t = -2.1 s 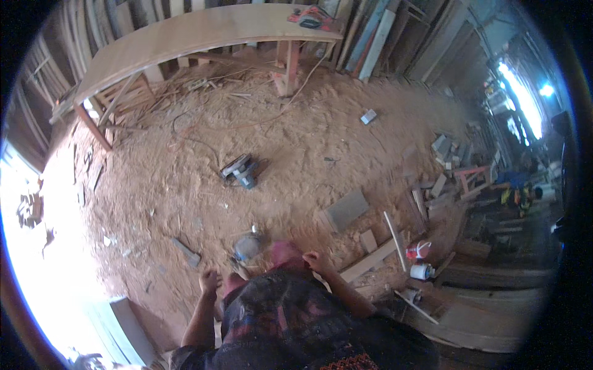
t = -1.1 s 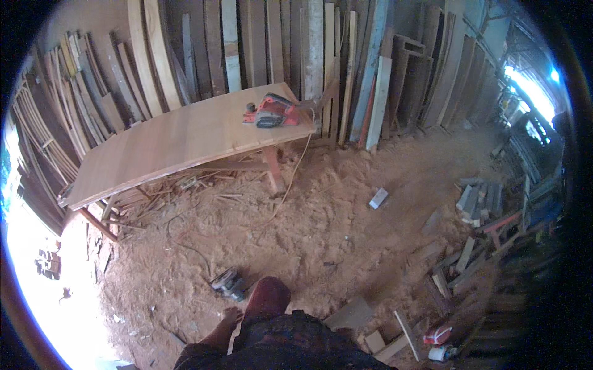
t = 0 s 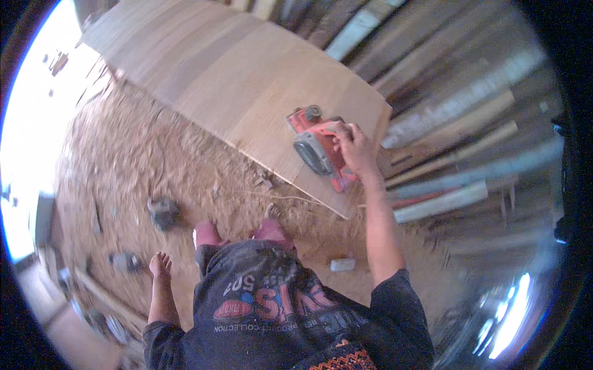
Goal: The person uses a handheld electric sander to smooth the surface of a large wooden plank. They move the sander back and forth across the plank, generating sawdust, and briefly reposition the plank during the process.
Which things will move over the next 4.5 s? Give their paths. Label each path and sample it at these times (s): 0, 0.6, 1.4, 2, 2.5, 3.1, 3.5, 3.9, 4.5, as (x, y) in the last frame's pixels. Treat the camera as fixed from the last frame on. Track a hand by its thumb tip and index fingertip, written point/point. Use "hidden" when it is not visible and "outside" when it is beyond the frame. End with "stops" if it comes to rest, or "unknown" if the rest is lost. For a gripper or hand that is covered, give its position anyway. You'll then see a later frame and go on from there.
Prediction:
red and grey electric planer: (322, 150) (341, 178) (296, 104) (270, 99) (340, 162) (334, 154) (308, 126) (325, 145) (197, 61)
orange power cord: (289, 197) (289, 197) (289, 197) (347, 180) (321, 239) (310, 245) (308, 240) (302, 240) (283, 212)
left hand: (159, 251)/(161, 250) (240, 262)/(242, 259) (286, 288)/(286, 285) (362, 193)/(356, 179) (313, 248)/(309, 245) (302, 255)/(298, 252) (300, 251)/(296, 250) (295, 249)/(290, 248) (271, 225)/(266, 224)
right hand: (340, 122)/(343, 124) (367, 140)/(360, 164) (293, 68)/(288, 92) (261, 66)/(257, 91) (350, 126)/(337, 147) (341, 120)/(325, 138) (309, 88)/(302, 114) (332, 107)/(325, 133) (181, 37)/(182, 58)

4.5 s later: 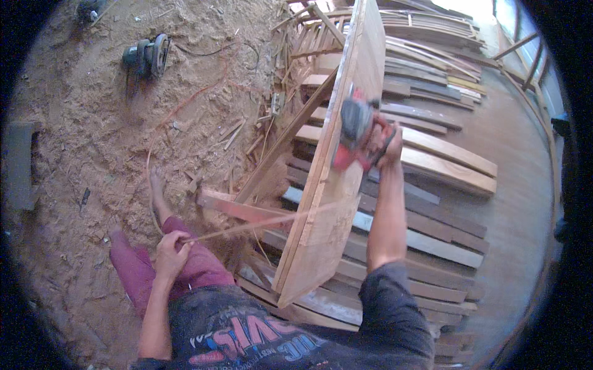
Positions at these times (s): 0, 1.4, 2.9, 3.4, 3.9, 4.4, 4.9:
red and grey electric planer: (362, 129) (362, 98) (341, 170) (371, 37) (343, 161) (365, 80) (370, 31)
orange power cord: (193, 240) (231, 146) (239, 97) (281, 46) (244, 64) (313, 17) (339, 5)
left hand: (188, 244)/(184, 238) (205, 180)/(201, 177) (211, 144)/(206, 139) (239, 96)/(234, 96) (213, 113)/(209, 110) (280, 78)/(277, 79) (305, 54)/(299, 56)
right hand: (397, 125)/(375, 121) (395, 94)/(377, 93) (375, 174)/(355, 180) (395, 33)/(382, 33) (377, 163)/(356, 171) (392, 82)/(378, 83) (392, 31)/(381, 30)

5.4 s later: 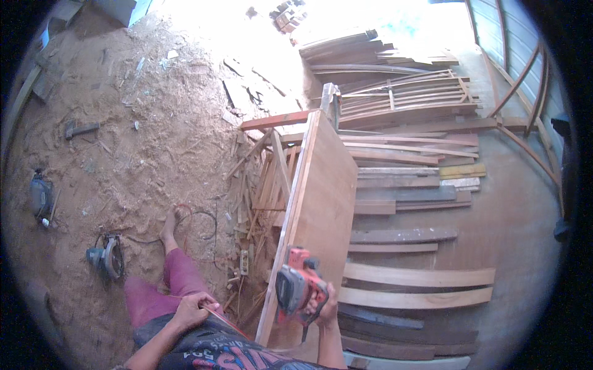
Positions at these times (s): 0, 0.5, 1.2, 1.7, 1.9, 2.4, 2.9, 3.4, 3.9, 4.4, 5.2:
red and grey electric planer: (299, 287) (328, 141) (319, 211) (330, 134) (322, 190) (334, 121) (321, 201) (336, 146) (320, 245) (322, 234) (336, 121)
orange power cord: (215, 312) (237, 257) (216, 252) (236, 218) (221, 229) (240, 211) (219, 231) (236, 220) (196, 256) (199, 258) (236, 220)
left hand: (216, 305)/(213, 304) (235, 251)/(230, 251) (218, 243)/(214, 243) (237, 213)/(232, 214) (224, 219)/(219, 219) (237, 213)/(233, 212) (221, 222)/(215, 222) (236, 216)/(231, 216) (197, 249)/(193, 246) (199, 252)/(194, 250) (235, 221)/(232, 220)
right hand: (333, 284)/(315, 295) (351, 130)/(336, 136) (350, 205)/(334, 215) (355, 124)/(341, 129) (351, 180)/(333, 184) (356, 112)/(343, 114) (351, 197)/(337, 207) (361, 137)/(349, 144) (357, 237)/(336, 248) (356, 225)/(338, 238) (360, 109)/(349, 116)

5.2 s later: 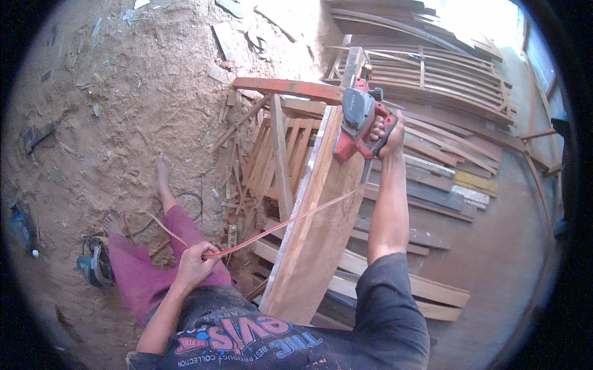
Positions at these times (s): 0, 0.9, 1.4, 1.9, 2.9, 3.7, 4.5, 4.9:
red and grey electric planer: (362, 121) (323, 237) (322, 249) (262, 364) outside outside outside outside
orange power cord: (218, 254) (191, 307) (190, 320) (179, 352) outside outside outside outside
left hand: (216, 257)/(213, 254) (186, 303)/(182, 300) (189, 320)/(184, 318) (181, 352)/(177, 349) outside/(168, 369) outside outside outside
right hand: (400, 113)/(383, 121) (361, 229)/(341, 238) (360, 237)/(340, 249) (285, 365)/(272, 367) outside outside outside outside

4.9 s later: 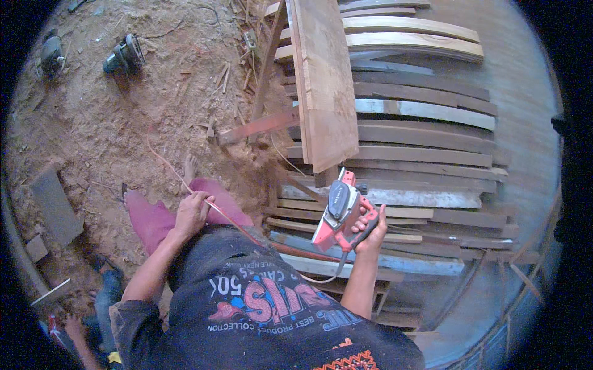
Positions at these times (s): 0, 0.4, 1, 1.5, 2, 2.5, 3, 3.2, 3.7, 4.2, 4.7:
red and grey electric planer: (344, 213) (347, 212) (345, 205) (336, 197) (335, 98) (334, 139) (329, 92) (328, 148) (321, 32) (330, 91) (323, 19)
orange power cord: (215, 206) (214, 203) (228, 213) (260, 214) (280, 195) (288, 171) (274, 165) (258, 152) (276, 73) (291, 41) outside
left hand: (211, 199)/(207, 197) (220, 197)/(216, 197) (218, 204)/(213, 206) (224, 201)/(217, 202) (219, 194)/(215, 192) (219, 172)/(213, 175) (208, 163)/(204, 166) (197, 155)/(192, 159) (201, 105)/(197, 111) (215, 77)/(206, 85) (221, 24)/(213, 30)
right hand: (388, 205)/(365, 208) (389, 202)/(368, 206) (386, 200)/(362, 203) (368, 188)/(353, 198) (362, 79)/(347, 90) (354, 126)/(342, 142) (350, 76)/(336, 87) (349, 144)/(336, 159) (343, 15)/(329, 22) (350, 90)/(336, 102) (340, 14)/(331, 25)

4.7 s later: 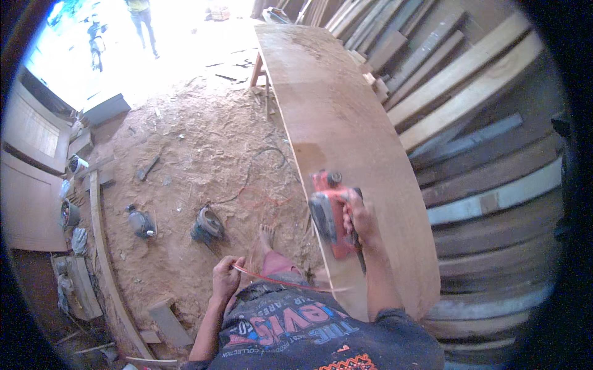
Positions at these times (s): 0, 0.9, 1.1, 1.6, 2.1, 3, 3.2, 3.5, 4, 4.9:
red and grey electric planer: (335, 214) (333, 218) (321, 168) (322, 156) (309, 120) (279, 53) (269, 61) (229, 68) (212, 86) (200, 64)
orange power cord: (245, 271) (209, 192) (194, 204) (172, 193) (160, 95) (187, 15) (187, 15) hidden hidden hidden
left hand: (242, 260)/(240, 263) (266, 226)/(262, 232) (268, 236)/(265, 241) (264, 213)/(264, 218) (248, 143)/(248, 147) (166, 148)/(168, 150) (161, 141)/(162, 143) (132, 116)/(133, 118) (140, 88)/(141, 92) (163, 59)/(163, 63)
right hand: (352, 192)/(348, 211) (361, 203)/(352, 221) (345, 142)/(331, 160) (341, 125)/(328, 144) (327, 94)/(323, 112) (292, 34)/(288, 47) (285, 39)/(279, 53) (249, 47)/(242, 62) (219, 75)/(223, 81) (207, 58)/(208, 63)

